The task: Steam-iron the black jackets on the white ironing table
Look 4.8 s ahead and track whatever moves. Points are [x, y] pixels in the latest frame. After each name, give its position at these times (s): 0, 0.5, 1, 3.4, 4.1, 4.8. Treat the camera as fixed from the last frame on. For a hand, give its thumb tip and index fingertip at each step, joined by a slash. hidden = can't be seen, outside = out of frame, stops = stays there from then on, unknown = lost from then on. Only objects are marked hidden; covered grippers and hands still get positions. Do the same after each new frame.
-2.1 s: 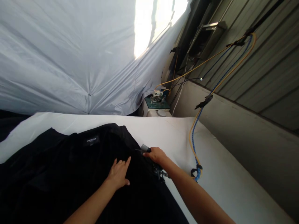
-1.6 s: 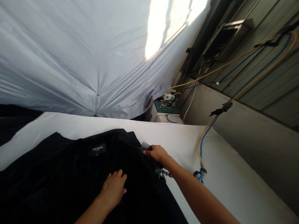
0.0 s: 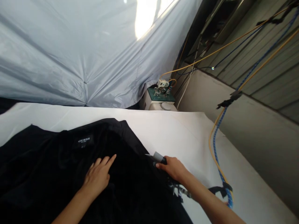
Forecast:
black steam iron with grey-tipped handle: [161, 168] [139, 137] [140, 148] [172, 150] stops
black jacket with GUESS label: [82, 177] [82, 177] [82, 177] [95, 198] [93, 203] [96, 212]
left hand: [103, 173]/[115, 155] [103, 173]/[112, 158] [102, 172]/[109, 159] unknown
right hand: [157, 164]/[163, 164] [132, 132]/[140, 133] [134, 145]/[142, 144] [163, 188]/[165, 184] [166, 172]/[167, 171] [173, 186]/[167, 176]

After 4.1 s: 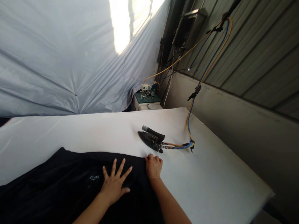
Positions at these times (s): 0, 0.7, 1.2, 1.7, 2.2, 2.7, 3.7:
black steam iron with grey-tipped handle: [151, 139] [151, 139] [151, 139] [153, 143] [153, 171] [150, 177] [151, 167]
black jacket with GUESS label: [84, 193] [85, 195] [80, 203] [80, 203] [80, 200] [84, 194] [77, 209]
left hand: [125, 189]/[132, 167] [127, 189]/[142, 178] [130, 192]/[144, 179] [124, 193]/[138, 185] [111, 154]/[114, 151] [114, 153]/[110, 156] [119, 189]/[128, 178]
right hand: [147, 157]/[149, 157] [153, 168]/[148, 161] [154, 155]/[151, 148] [147, 138]/[151, 140] [147, 162]/[152, 165] [148, 175]/[153, 170] [144, 160]/[151, 159]

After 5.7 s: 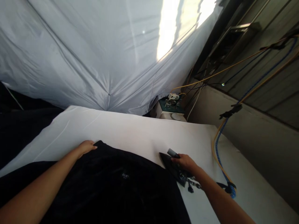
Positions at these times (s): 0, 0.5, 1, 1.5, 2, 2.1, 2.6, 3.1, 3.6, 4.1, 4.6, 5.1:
black steam iron with grey-tipped handle: [174, 167] [183, 162] [183, 162] [183, 162] [183, 162] [183, 162] [183, 162] [186, 169] [181, 191] [156, 170] [144, 165] [139, 163]
black jacket with GUESS label: hidden [111, 181] [121, 192] [125, 184] [125, 186] [125, 188] [121, 210] [121, 210] [121, 210] [104, 209] [92, 194] [91, 187]
right hand: [173, 158]/[176, 160] [172, 177]/[173, 181] [201, 213]/[197, 214] [191, 191]/[190, 193] [194, 192]/[194, 195] [194, 192]/[194, 195] [197, 179]/[196, 176] [182, 164]/[184, 165] [182, 192]/[181, 188] [154, 170]/[155, 165] [141, 165]/[143, 160] [135, 162]/[139, 157]

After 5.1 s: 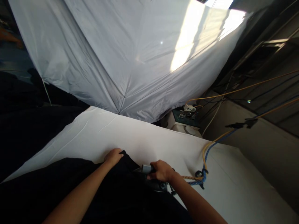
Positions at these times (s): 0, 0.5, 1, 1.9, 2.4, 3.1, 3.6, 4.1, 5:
black steam iron with grey-tipped handle: [151, 178] [133, 158] [132, 162] [149, 151] stops
black jacket with GUESS label: [100, 196] [86, 205] [86, 206] [81, 211] [75, 201] [108, 199] [116, 198] [115, 192] [112, 200]
left hand: [124, 154]/[121, 155] [113, 189]/[119, 180] [84, 169]/[84, 173] [60, 188]/[73, 172] unknown
right hand: [149, 178]/[152, 172] [127, 156]/[131, 152] [129, 164]/[131, 159] [117, 161]/[120, 154] [120, 148]/[118, 144] outside outside [207, 223]/outside [137, 145]/[142, 141]

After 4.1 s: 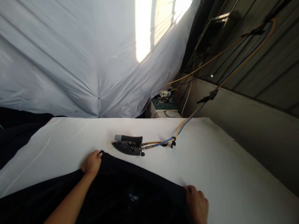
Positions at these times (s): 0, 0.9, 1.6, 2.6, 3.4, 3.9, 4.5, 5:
black steam iron with grey-tipped handle: [128, 146] [127, 145] [173, 185] [139, 164] [136, 164] [134, 165] [170, 173] [156, 165]
black jacket with GUESS label: [103, 196] [100, 205] [100, 205] [100, 207] [99, 206] [98, 207] stops
left hand: [100, 152]/[100, 156] [113, 179]/[110, 165] [113, 177]/[109, 164] [104, 156]/[98, 153] [96, 157]/[96, 163] [96, 157]/[95, 163] [98, 155]/[99, 152] [109, 184]/[120, 182]
right hand: [186, 187]/[187, 189] [110, 144]/[118, 138] [164, 196]/[164, 184] [128, 164]/[134, 159] [122, 166]/[131, 159] [120, 169]/[129, 161] [164, 177]/[164, 170] [147, 164]/[153, 160]

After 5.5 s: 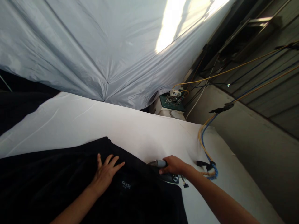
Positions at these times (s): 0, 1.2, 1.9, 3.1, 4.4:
black steam iron with grey-tipped handle: [164, 171] [139, 160] [145, 164] [104, 142] [95, 149]
black jacket with GUESS label: [93, 187] [87, 187] [88, 186] [67, 191] [66, 192]
left hand: [108, 168]/[124, 163] [94, 141]/[91, 145] [90, 140]/[89, 142] [70, 148]/[61, 154] [45, 155]/[34, 167]
right hand: [161, 173]/[163, 168] [133, 160]/[139, 154] [139, 169]/[142, 161] [93, 141]/[104, 136] [81, 153]/[93, 143]

